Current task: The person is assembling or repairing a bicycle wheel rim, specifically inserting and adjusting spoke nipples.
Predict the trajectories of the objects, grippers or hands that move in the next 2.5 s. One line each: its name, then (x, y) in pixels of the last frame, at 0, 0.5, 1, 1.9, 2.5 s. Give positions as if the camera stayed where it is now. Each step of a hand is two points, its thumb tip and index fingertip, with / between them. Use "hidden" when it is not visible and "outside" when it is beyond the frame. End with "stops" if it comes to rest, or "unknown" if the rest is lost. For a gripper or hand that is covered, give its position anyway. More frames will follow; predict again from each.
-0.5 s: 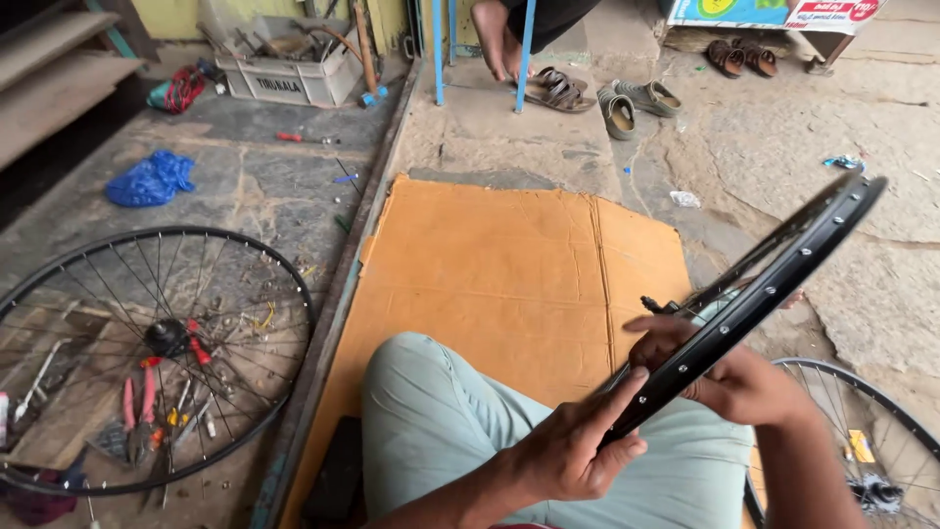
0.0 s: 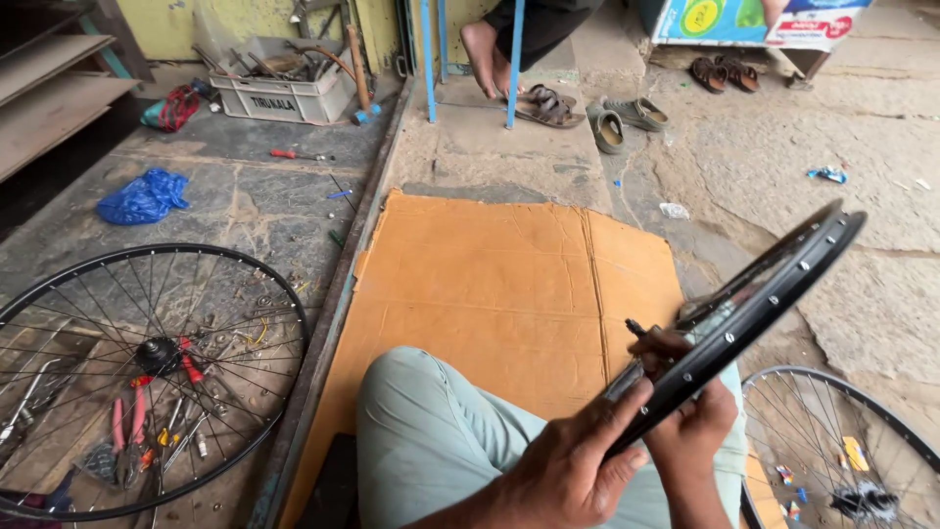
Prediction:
black spoked bicycle wheel: (730, 332) (709, 336) (721, 306) (730, 365) (743, 321)
left hand: (643, 456)/(645, 383) (623, 441)/(598, 353) (654, 447)/(659, 388) (647, 491)/(670, 441) (649, 446)/(613, 370)
right hand: (642, 372)/(658, 346) (644, 386)/(636, 381) (635, 380)/(641, 361) (718, 463)/(672, 449) (658, 412)/(658, 394)

